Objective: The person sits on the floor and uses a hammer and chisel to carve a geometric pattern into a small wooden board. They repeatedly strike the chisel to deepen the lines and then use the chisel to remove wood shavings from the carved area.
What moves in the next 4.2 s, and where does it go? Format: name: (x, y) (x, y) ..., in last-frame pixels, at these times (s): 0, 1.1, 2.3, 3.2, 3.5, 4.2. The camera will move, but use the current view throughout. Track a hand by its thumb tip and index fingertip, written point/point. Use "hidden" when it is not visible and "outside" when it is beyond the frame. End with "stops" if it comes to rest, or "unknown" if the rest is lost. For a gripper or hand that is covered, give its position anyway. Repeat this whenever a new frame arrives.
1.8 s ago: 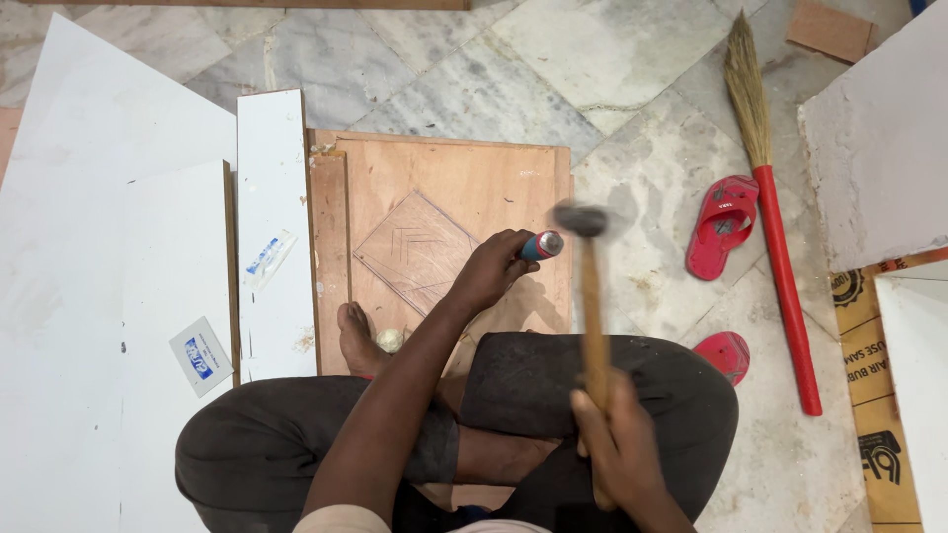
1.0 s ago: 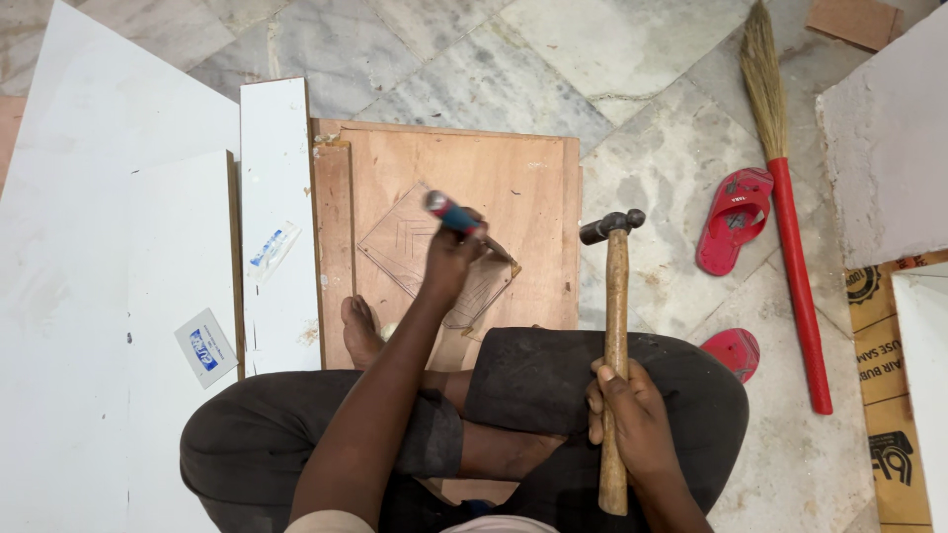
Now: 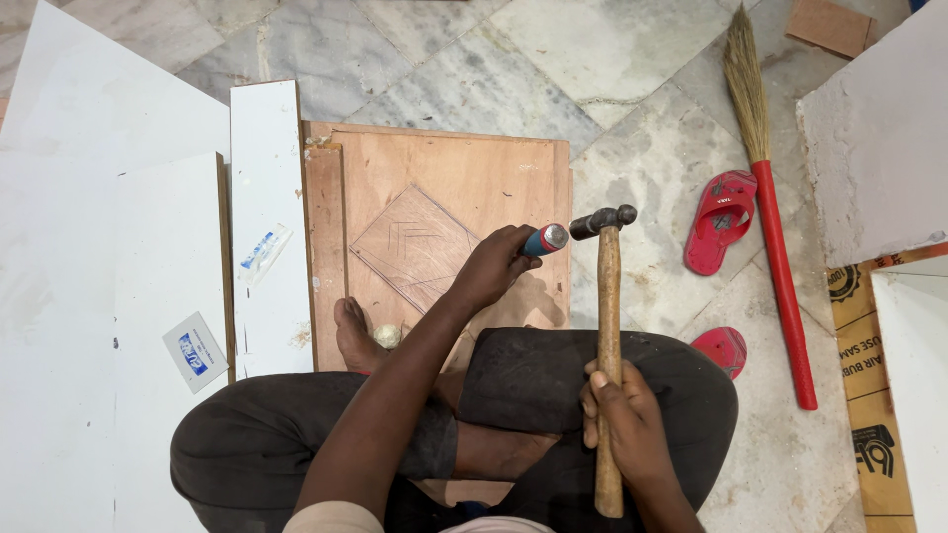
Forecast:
wooden-handled ball-peen hammer: (609, 352) (615, 361) (603, 366) (589, 374) (600, 364) (604, 358)
chisel with blue and red handle: (532, 247) (475, 230) (518, 240) (493, 241) (443, 251) (523, 242)
left hand: (532, 262)/(539, 244) (483, 229)/(481, 218) (526, 250)/(528, 231) (504, 250)/(498, 235) (447, 242)/(447, 238) (536, 255)/(531, 236)
right hand: (598, 373)/(583, 370) (603, 383)/(587, 383) (592, 389)/(578, 387) (583, 382)/(579, 397) (594, 388)/(582, 389) (594, 381)/(578, 381)

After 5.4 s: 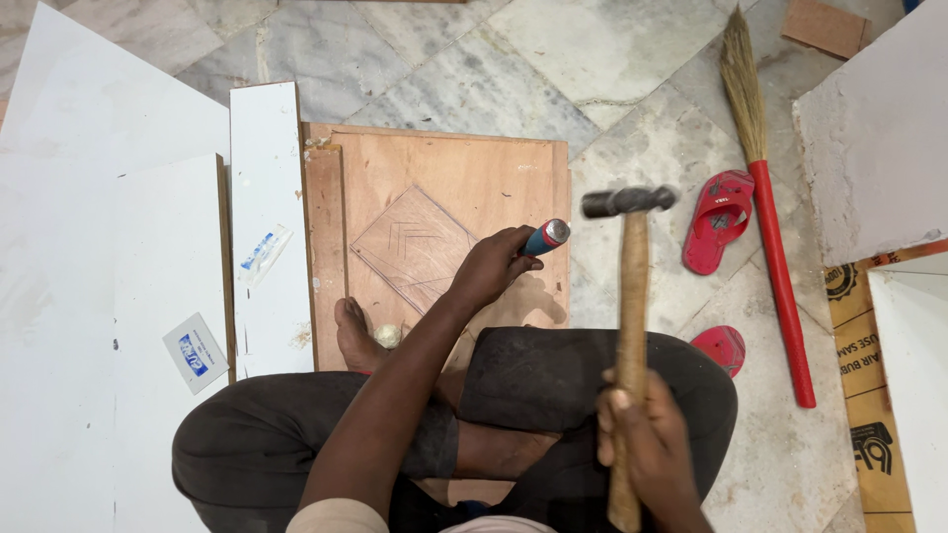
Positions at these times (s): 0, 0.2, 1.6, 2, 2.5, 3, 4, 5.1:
wooden-handled ball-peen hammer: (631, 355) (774, 333) (599, 370) (500, 406) (467, 392) stops
chisel with blue and red handle: (532, 247) (531, 249) (439, 238) (412, 223) (521, 275) (574, 231) (570, 250) (575, 248)
small square wooden board with geometric pattern: (424, 256) (424, 256) (424, 256) (424, 256) (424, 256) (422, 268) (409, 274) (410, 278)
left hand: (538, 265)/(538, 246) (537, 265)/(539, 246) (449, 235)/(446, 231) (432, 229)/(431, 213) (523, 287)/(530, 256) (446, 305)/(481, 258) (464, 264)/(460, 246) (516, 285)/(519, 238)
right hand: (622, 397)/(610, 379) (684, 444)/(679, 400) (592, 389)/(578, 391) (502, 410)/(487, 428) (510, 289)/(531, 241) (576, 233)/(588, 220) (561, 241)/(581, 233) (559, 211)/(598, 218)

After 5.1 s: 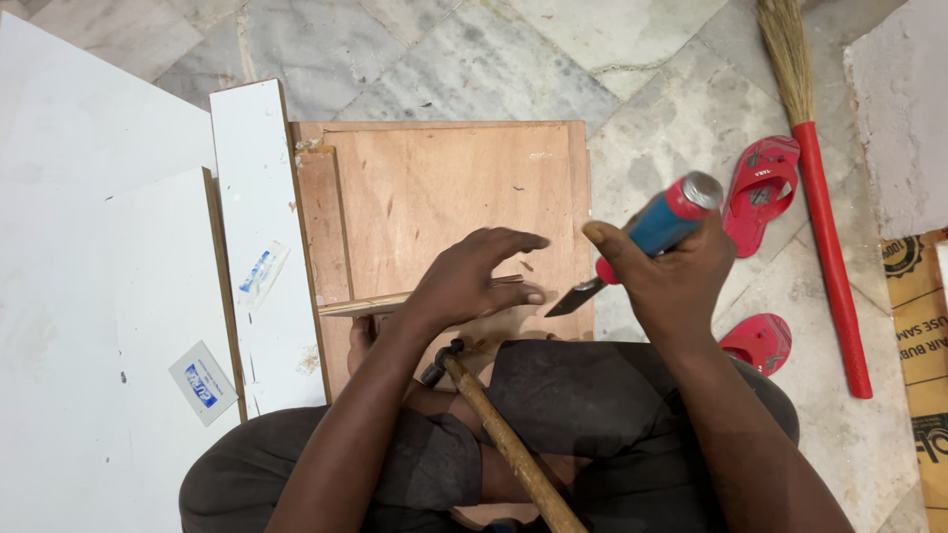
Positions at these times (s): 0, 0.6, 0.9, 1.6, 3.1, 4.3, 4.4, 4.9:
wooden-handled ball-peen hammer: (507, 440) (507, 440) (507, 440) (629, 366) (686, 358) (818, 346) (826, 347) (851, 328)
chisel with blue and red handle: (612, 268) (515, 193) (528, 176) (540, 171) (555, 195) (557, 206) stops
left hand: (542, 303)/(542, 246) (530, 252)/(539, 240) (530, 238)/(532, 242) (535, 233)/(538, 230) (546, 243)/(541, 246) (546, 252)/(541, 252) stops
right hand: (591, 226)/(639, 231) (471, 159)/(526, 122) (522, 393)/(549, 363) (615, 426)/(632, 383) (660, 384)/(698, 329) (779, 448)/(845, 351) (788, 448)/(855, 350) (806, 448)/(876, 343)

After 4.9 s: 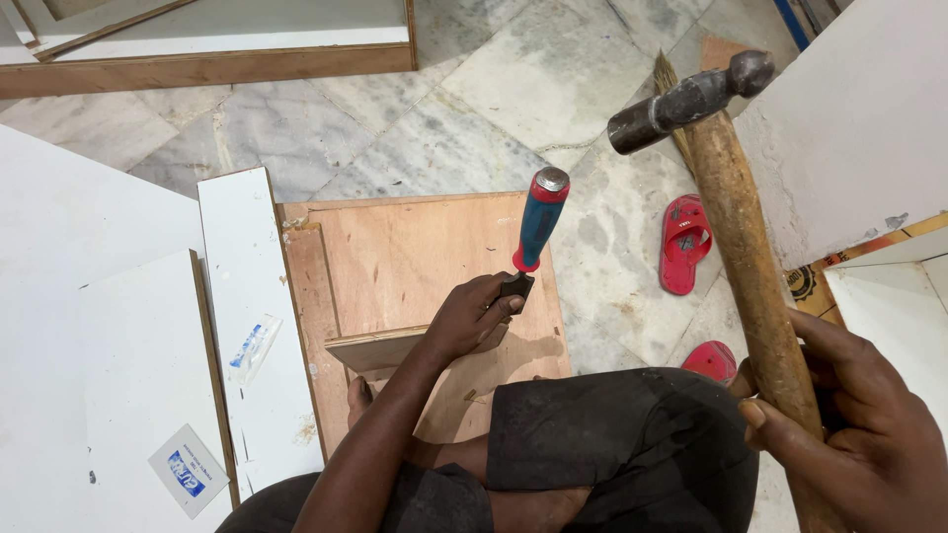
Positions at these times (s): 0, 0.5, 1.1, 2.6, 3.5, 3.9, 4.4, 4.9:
wooden-handled ball-peen hammer: (761, 303) (747, 305) (791, 288) (763, 312) (765, 316) (730, 330) (767, 326) (700, 378)
chisel with blue and red handle: (526, 261) (530, 262) (533, 268) (534, 267) (540, 270) (546, 272) (560, 278) (564, 271)
right hand: (757, 412)/(782, 321) (751, 417)/(773, 332) (782, 430)/(831, 325) (775, 436)/(807, 332) (773, 436)/(804, 336) (744, 443)/(773, 347) (770, 439)/(803, 344) (737, 485)/(744, 405)

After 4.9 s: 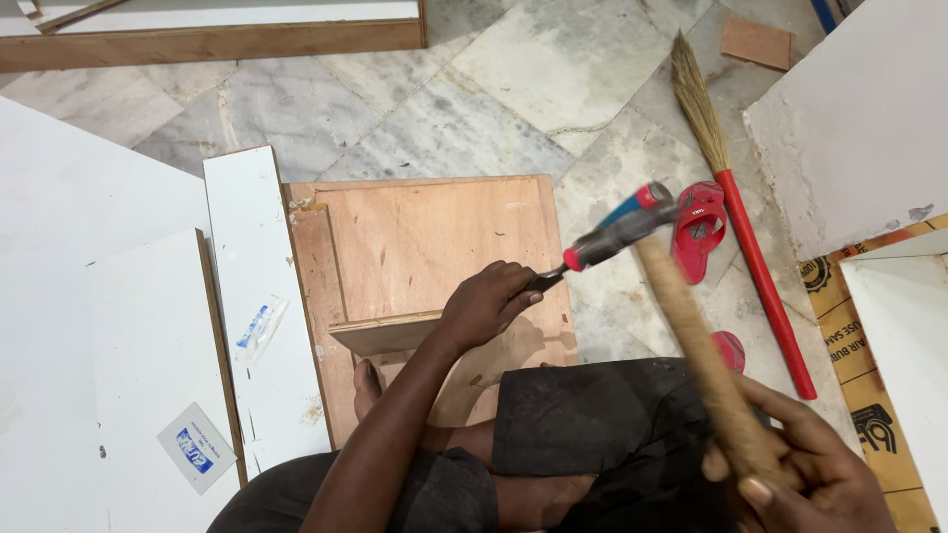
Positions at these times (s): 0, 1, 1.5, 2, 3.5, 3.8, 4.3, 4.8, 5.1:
wooden-handled ball-peen hammer: (708, 370) (632, 417) (630, 416) (629, 408) (627, 417) (627, 417) (726, 364) (707, 351) (771, 284)
chisel with blue and red handle: (573, 259) (517, 232) (514, 232) (491, 235) (494, 237) (496, 237) (506, 247) (510, 244) (515, 247)
left hand: (541, 296)/(534, 288) (515, 278)/(505, 283) (514, 283)/(508, 279) (502, 275)/(496, 266) (505, 279)/(499, 271) (505, 279)/(500, 271) (507, 280)/(503, 275) stops
right hand: (741, 476)/(751, 397) (653, 472)/(634, 408) (643, 464)/(627, 406) (643, 459)/(626, 398) (625, 450)/(621, 401) (627, 452)/(621, 400) (710, 424)/(725, 343) (724, 436)/(728, 339) (778, 432)/(802, 310)

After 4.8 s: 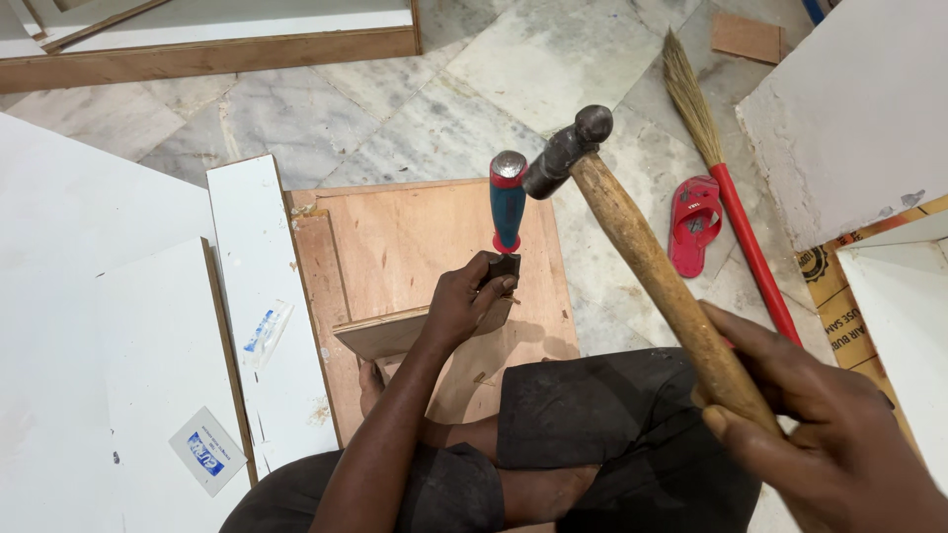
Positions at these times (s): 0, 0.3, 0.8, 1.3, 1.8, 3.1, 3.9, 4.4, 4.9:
wooden-handled ball-peen hammer: (699, 338) (753, 268) (726, 277) (718, 319) (749, 303) (713, 321) (552, 419) (529, 424) (529, 424)
chisel with blue and red handle: (507, 243) (512, 245) (513, 243) (513, 249) (509, 249) (498, 249) (401, 210) (462, 236) (490, 238)
left hand: (512, 279)/(505, 274) (509, 279)/(506, 271) (511, 279)/(504, 277) (509, 282)/(503, 269) (508, 282)/(498, 269) (499, 283)/(492, 271) (460, 252)/(459, 249) (493, 272)/(490, 258) (502, 295)/(494, 281)
right hand: (718, 421)/(719, 325) (766, 411)/(785, 292) (758, 407)/(764, 288) (746, 408)/(742, 303) (784, 410)/(793, 301) (738, 402)/(731, 311) (548, 426)/(537, 413) (525, 386)/(526, 356) (490, 257)/(486, 246)

